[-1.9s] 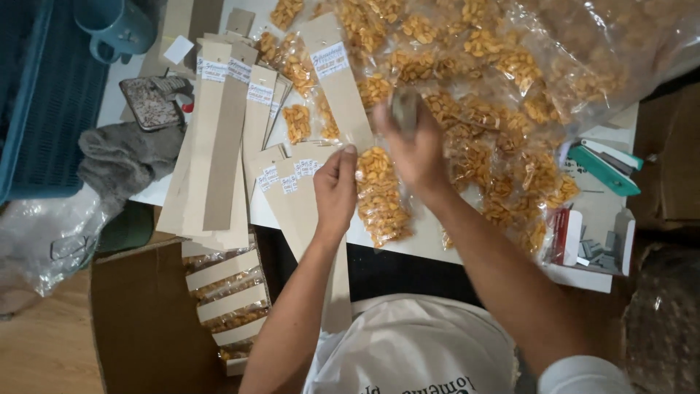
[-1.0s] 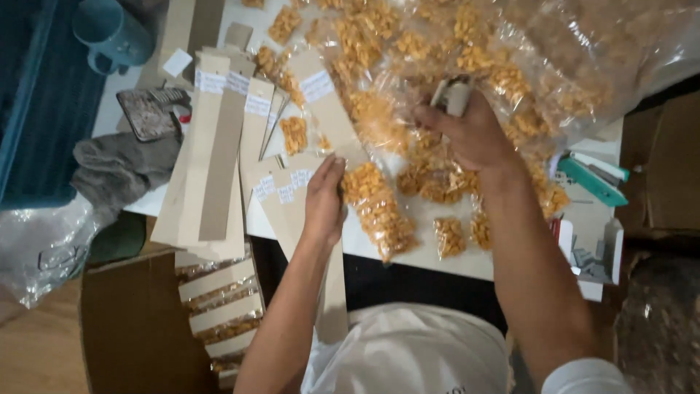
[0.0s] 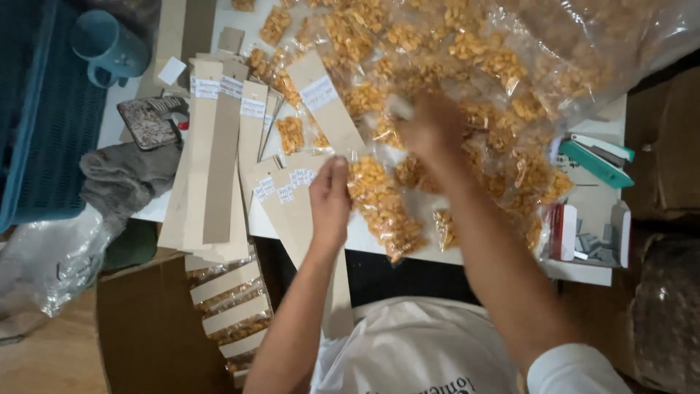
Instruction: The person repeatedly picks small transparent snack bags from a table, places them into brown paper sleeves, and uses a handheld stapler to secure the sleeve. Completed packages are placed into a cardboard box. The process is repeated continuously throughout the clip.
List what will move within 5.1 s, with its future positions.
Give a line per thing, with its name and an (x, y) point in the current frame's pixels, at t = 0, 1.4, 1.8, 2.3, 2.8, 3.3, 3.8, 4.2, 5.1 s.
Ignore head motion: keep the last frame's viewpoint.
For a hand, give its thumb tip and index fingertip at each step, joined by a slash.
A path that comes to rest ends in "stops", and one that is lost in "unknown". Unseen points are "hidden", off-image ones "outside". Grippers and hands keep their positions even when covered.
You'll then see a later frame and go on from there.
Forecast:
beige metal stapler: (401, 107) (545, 161) (457, 107) (416, 81) (310, 101) (352, 85) (388, 81) (408, 85) (407, 110)
labelled cardboard strip with snack bags: (350, 153) (434, 195) (412, 164) (386, 148) (322, 173) (348, 161) (365, 157) (375, 157) (391, 160)
small clear snack bag: (366, 175) (429, 236) (418, 199) (403, 176) (342, 187) (365, 180) (370, 189) (385, 184) (393, 171)
left hand: (340, 166)/(349, 167) (417, 205)/(423, 217) (402, 174)/(411, 170) (379, 157)/(389, 161) (318, 178)/(324, 178) (340, 163)/(350, 165) (357, 153)/(370, 143) (366, 163)/(380, 169) (384, 154)/(378, 171)
right hand: (381, 109)/(404, 100) (617, 134)/(561, 130) (565, 213)/(578, 212) (445, 139)/(442, 129) (430, 131)/(429, 120) (368, 126)/(369, 113) (373, 162)/(367, 156) (425, 18)/outside (414, 62)/(389, 95)

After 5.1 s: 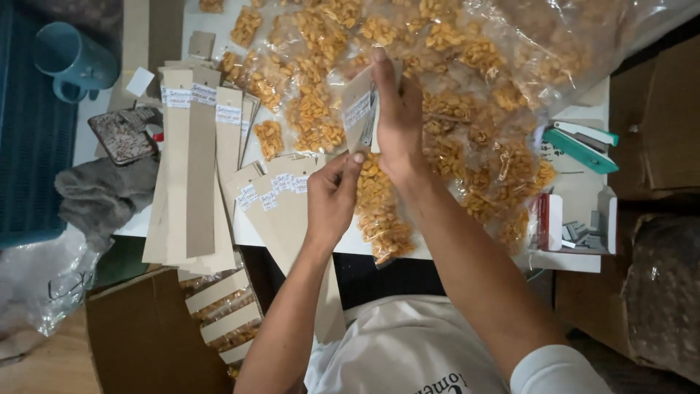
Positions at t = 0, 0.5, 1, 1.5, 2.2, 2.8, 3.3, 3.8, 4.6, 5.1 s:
beige metal stapler: (380, 112) (449, 77) (368, 102) (361, 90) hidden hidden (435, 47) (456, 24) (401, 184) (372, 148)
labelled cardboard strip with snack bags: (369, 162) (348, 154) (357, 153) (362, 165) (192, 233) (304, 241) hidden hidden hidden hidden
labelled cardboard strip: hidden hidden hidden hidden hidden hidden (305, 240) (306, 236) (230, 139) (300, 81)
small clear snack bag: (372, 173) (357, 167) hidden hidden hidden hidden hidden hidden hidden hidden
small clear snack bag: hidden hidden (358, 153) (363, 163) (194, 238) hidden hidden hidden hidden hidden
small clear snack bag: hidden hidden hidden hidden hidden hidden hidden hidden (378, 165) (346, 190)
left hand: (360, 157)/(357, 174) (332, 139)/(328, 131) (317, 132)/(347, 129) (349, 155)/(368, 158) (125, 234)/(144, 218) (330, 279)/(328, 285) (219, 333)/(224, 322) (314, 304)/(288, 286) (280, 228)/(278, 209) (321, 167)/(344, 163)
right hand: (381, 62)/(360, 96) (448, 89)/(455, 71) (347, 112)/(355, 98) (367, 46)/(346, 89) (578, 124)/(601, 121) (664, 115)/(668, 112) (420, 58)/(430, 61) (438, 35)/(456, 3) (411, 174)/(400, 160) (347, 165)/(357, 150)

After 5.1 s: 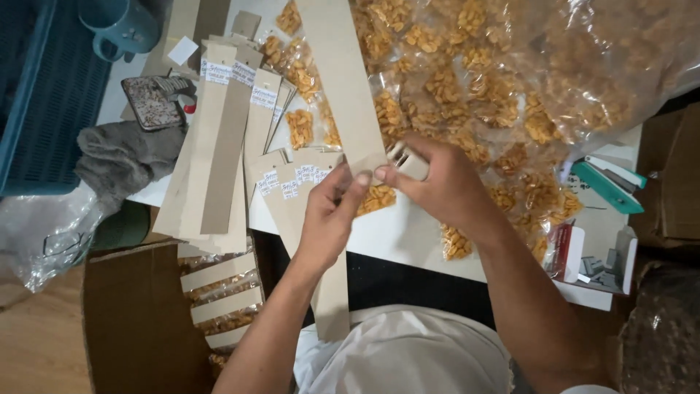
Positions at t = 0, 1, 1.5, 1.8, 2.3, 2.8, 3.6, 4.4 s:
beige metal stapler: (408, 160) (405, 108) (394, 125) (387, 101) (377, 99) (349, 207) (402, 127) (434, 142)
labelled cardboard strip: (345, 82) (350, 70) (331, 73) (330, 68) (331, 72) (306, 73) (347, 89) (340, 95)
small clear snack bag: (375, 197) (366, 182) hidden hidden hidden hidden hidden hidden
small clear snack bag: hidden hidden hidden hidden hidden (340, 163) (383, 187) (372, 181)
left hand: (356, 171)/(378, 169) (352, 175)/(352, 155) (328, 143)/(353, 147) (349, 143)/(362, 163) (351, 160)/(359, 164) (325, 144)/(339, 144) (362, 167)/(363, 166) (346, 146)/(354, 146)
right hand: (381, 173)/(392, 159) (395, 104)/(395, 101) (380, 151)/(378, 129) (355, 115)/(366, 113) (354, 125)/(367, 118) (335, 183)/(340, 182) (392, 117)/(400, 123) (395, 151)/(405, 146)

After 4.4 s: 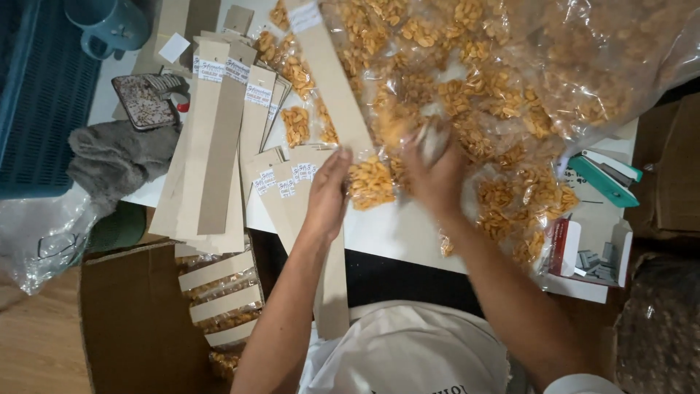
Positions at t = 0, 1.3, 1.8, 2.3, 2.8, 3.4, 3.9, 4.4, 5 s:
beige metal stapler: (432, 140) (380, 103) (380, 122) (360, 213) (384, 113) (383, 192) (405, 114) (449, 163) (427, 176)
labelled cardboard strip: (336, 93) (330, 94) (332, 93) (334, 98) (361, 106) (348, 102) (371, 107) (371, 129) (383, 131)
small clear snack bag: (396, 123) (365, 175) (364, 185) hidden hidden hidden hidden hidden hidden
small clear snack bag: hidden hidden hidden (352, 170) (376, 186) hidden hidden hidden hidden
small clear snack bag: hidden hidden hidden hidden hidden (361, 145) (384, 174) (392, 187) hidden
left hand: (343, 146)/(351, 144) (346, 151)/(358, 166) (342, 163)/(351, 162) (338, 152)/(351, 156) (359, 169)/(373, 169) (350, 140)/(365, 138) (363, 159)/(377, 168) (371, 166)/(374, 160) (377, 157)/(384, 176)
right hand: (393, 150)/(403, 145) (356, 113)/(364, 113) (371, 115)/(375, 117) (344, 191)/(349, 186) (383, 76)/(360, 91) (381, 159)/(384, 161) (398, 72)/(387, 88) (467, 157)/(472, 135) (401, 166)/(414, 162)

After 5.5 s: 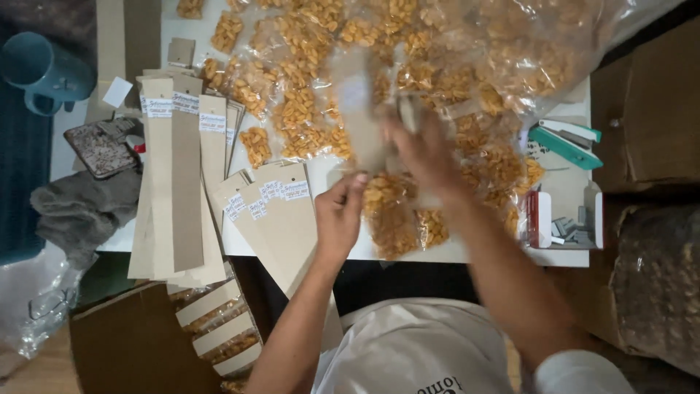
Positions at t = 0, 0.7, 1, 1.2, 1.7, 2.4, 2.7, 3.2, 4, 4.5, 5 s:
beige metal stapler: (407, 115) (385, 117) (382, 115) (393, 110) (400, 108) (347, 91) (332, 106) (357, 82) (327, 114) (400, 226) (386, 216)
labelled cardboard strip: (369, 148) (353, 141) (367, 151) (378, 156) (342, 156) (339, 160) (341, 167) (324, 162) (333, 175) (296, 201) (297, 203)
small clear snack bag: hidden (367, 173) (375, 182) (381, 183) (352, 177) hidden hidden hidden hidden hidden hidden
small clear snack bag: hidden hidden hidden hidden (408, 138) (346, 171) (342, 174) (330, 161) hidden hidden hidden
small clear snack bag: hidden hidden hidden hidden hidden hidden hidden (349, 102) (337, 183) (257, 172) (264, 174)
left hand: (360, 175)/(371, 171) (343, 151)/(357, 150) (357, 168)/(359, 179) (361, 175)/(369, 163) (319, 154)/(323, 142) (318, 155)/(317, 187) (314, 158)/(330, 158) (289, 139)/(296, 128) (302, 174)/(320, 162) (227, 169)/(238, 171) (236, 173)/(253, 170)
right hand: (395, 126)/(397, 110) (369, 131)/(377, 123) (376, 79)/(359, 111) (386, 101)/(382, 120) (379, 144)/(379, 129) (332, 59)/(337, 104) (304, 59)/(311, 65) (330, 103)/(337, 97) (310, 75)/(304, 111) (387, 256)/(373, 219) (370, 231)/(372, 219)

